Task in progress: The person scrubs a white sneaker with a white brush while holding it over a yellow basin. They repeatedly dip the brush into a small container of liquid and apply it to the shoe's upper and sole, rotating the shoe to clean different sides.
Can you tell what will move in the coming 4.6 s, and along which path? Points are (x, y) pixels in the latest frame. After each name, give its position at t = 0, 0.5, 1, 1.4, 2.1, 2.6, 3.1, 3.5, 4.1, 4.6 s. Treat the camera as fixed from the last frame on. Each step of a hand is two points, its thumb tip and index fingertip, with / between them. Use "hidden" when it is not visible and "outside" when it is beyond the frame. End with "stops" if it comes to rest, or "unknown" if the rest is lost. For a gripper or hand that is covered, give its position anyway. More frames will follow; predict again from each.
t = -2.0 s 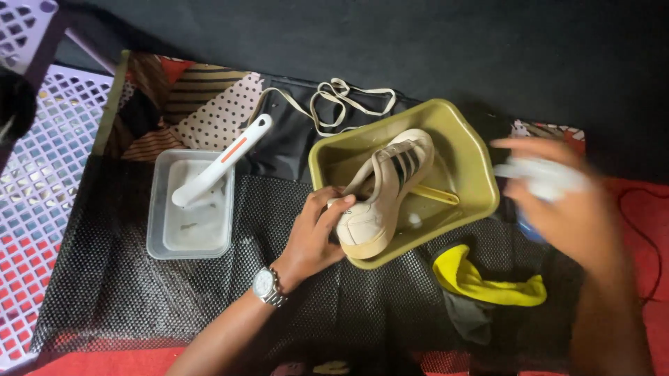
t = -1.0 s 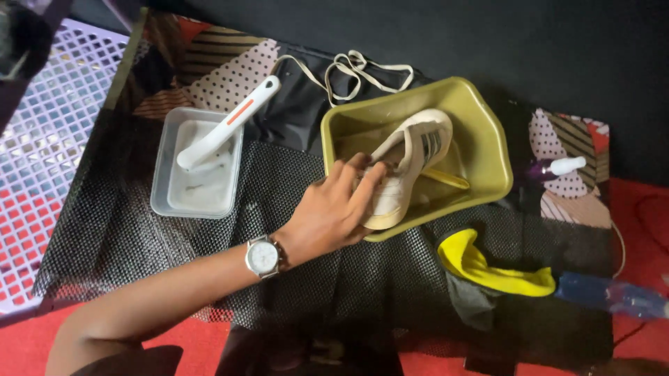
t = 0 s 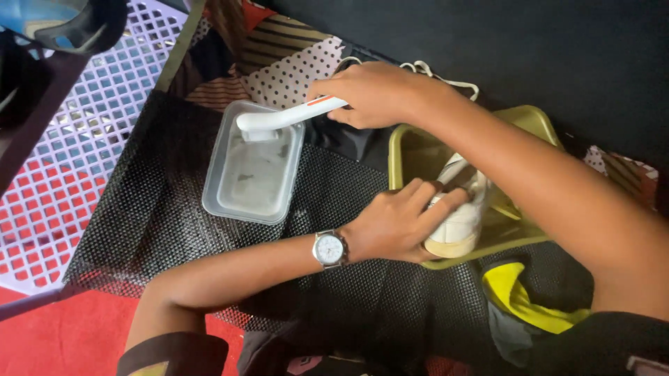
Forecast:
white sneaker with black stripes: (463, 207) (472, 201) (472, 188) (478, 189) (483, 191) (480, 196) (480, 199) (482, 202) (487, 201) (487, 203)
white scrub brush with orange stripe: (295, 113) (335, 96) (549, 218) (517, 240) (511, 259) (530, 233) (567, 198) (581, 195) (599, 178) (598, 161)
left hand: (449, 231)/(463, 188) (457, 240)/(459, 184) (440, 251)/(423, 171) (437, 256)/(433, 194) (435, 259)/(447, 193) (439, 262)/(444, 207) (435, 264)/(445, 214) (433, 266)/(448, 219) (426, 260)/(457, 219) (419, 258)/(462, 228)
right hand: (340, 113)/(319, 101) (379, 103)/(363, 96) (557, 252)/(567, 224) (526, 267)/(529, 240) (521, 281)/(523, 254) (541, 260)/(547, 232) (567, 225)/(575, 205) (582, 227)/(584, 198) (601, 210)/(599, 176) (599, 187)/(594, 160)

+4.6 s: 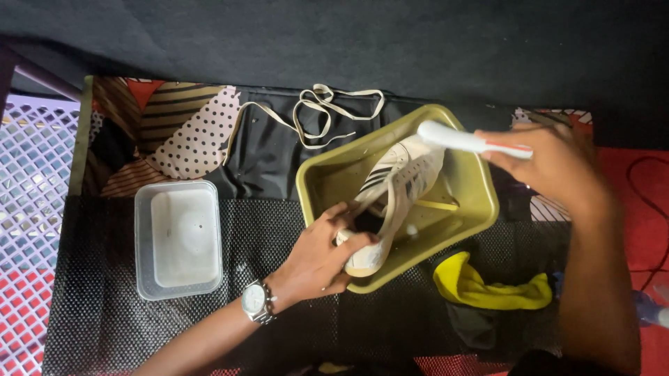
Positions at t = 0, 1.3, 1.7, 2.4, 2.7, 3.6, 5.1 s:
white sneaker with black stripes: (394, 203) (388, 199) (390, 200) (375, 201) (373, 205) (380, 195) (369, 196)
white scrub brush with orange stripe: (474, 142) (441, 214) (450, 184) (435, 187) (432, 196) (474, 160) (404, 220)
left hand: (348, 270)/(372, 236) (350, 262)/(362, 225) (346, 264)/(366, 230) (342, 247)/(347, 202) (330, 240)/(353, 207) (338, 244)/(357, 191) (346, 253)/(321, 205)
right hand: (493, 159)/(482, 135) (461, 232)/(457, 205) (468, 203)/(465, 178) (449, 208)/(447, 186) (444, 221)/(435, 196) (484, 190)/(488, 175) (425, 239)/(422, 219)

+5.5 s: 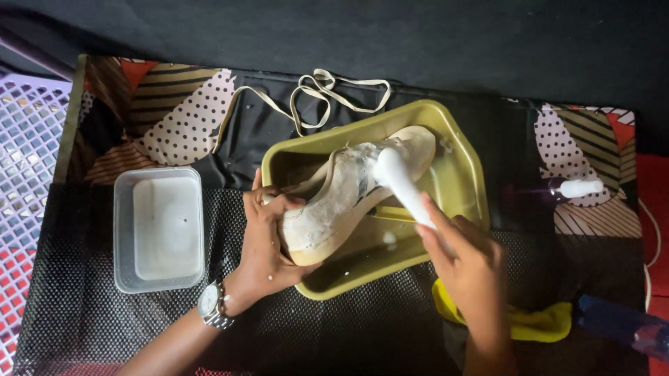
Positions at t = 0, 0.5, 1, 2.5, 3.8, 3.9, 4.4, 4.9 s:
white scrub brush with orange stripe: (412, 201) (410, 195) (419, 194) (409, 190) (416, 161) (410, 185) (421, 196) (427, 188)
right hand: (422, 231)/(427, 197) (422, 225)/(426, 198) (429, 223)/(434, 195) (430, 226)/(429, 207) (435, 185)/(424, 152) (427, 214)/(413, 175) (442, 227)/(436, 192) (443, 223)/(445, 195)

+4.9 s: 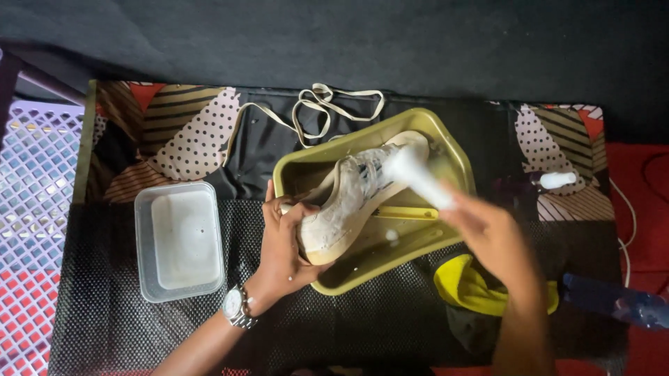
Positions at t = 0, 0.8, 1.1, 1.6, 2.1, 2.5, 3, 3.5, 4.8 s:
white scrub brush with orange stripe: (429, 187) (420, 192) (406, 209) (383, 225) (382, 228) (385, 222) (388, 214) (394, 219) (431, 183)
left hand: (339, 255)/(313, 210) (334, 255)/(312, 206) (335, 256)/(312, 208) (337, 254)/(313, 204) (337, 252)/(306, 199) (336, 254)/(306, 201) (338, 252)/(308, 204) stops
right hand: (446, 219)/(446, 192) (433, 219)/(433, 190) (422, 237)/(421, 208) (404, 242)/(399, 219) (405, 247)/(399, 218) (409, 240)/(404, 220) (413, 231)/(411, 210) (416, 240)/(411, 214) (456, 204)/(452, 183)

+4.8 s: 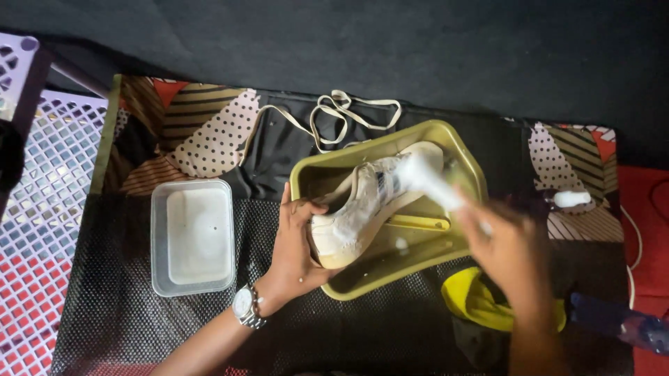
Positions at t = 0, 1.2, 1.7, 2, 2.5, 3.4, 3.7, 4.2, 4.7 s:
white scrub brush with orange stripe: (442, 192) (428, 179) (463, 175) (438, 200) (422, 203) (392, 239) (404, 224) (414, 217) (421, 216)
right hand: (466, 214)/(463, 193) (452, 199)/(438, 173) (477, 201)/(477, 173) (462, 231)/(460, 202) (439, 227)/(432, 203) (412, 254)/(400, 234) (423, 241)/(413, 218) (430, 234)/(421, 212) (438, 237)/(433, 216)

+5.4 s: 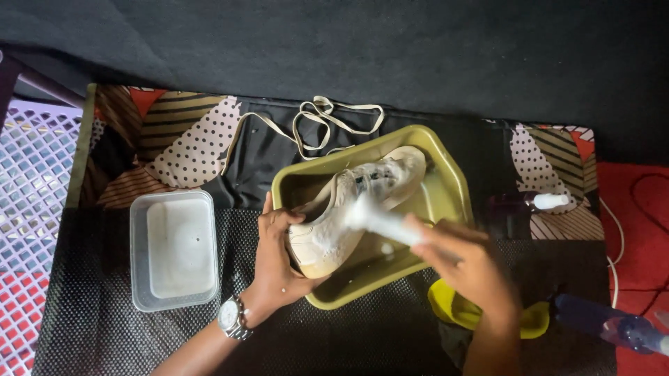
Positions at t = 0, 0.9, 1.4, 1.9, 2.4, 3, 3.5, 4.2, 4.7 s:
white scrub brush with orange stripe: (397, 229) (434, 193) (433, 197) (423, 195) (411, 179) (405, 189) (426, 198) (444, 185) (453, 176)
right hand: (417, 250)/(411, 230) (453, 216)/(447, 195) (451, 220)/(448, 198) (439, 216)/(437, 197) (432, 199)/(419, 176) (419, 209)/(405, 175) (447, 220)/(436, 189) (460, 209)/(458, 178) (467, 198)/(465, 171)

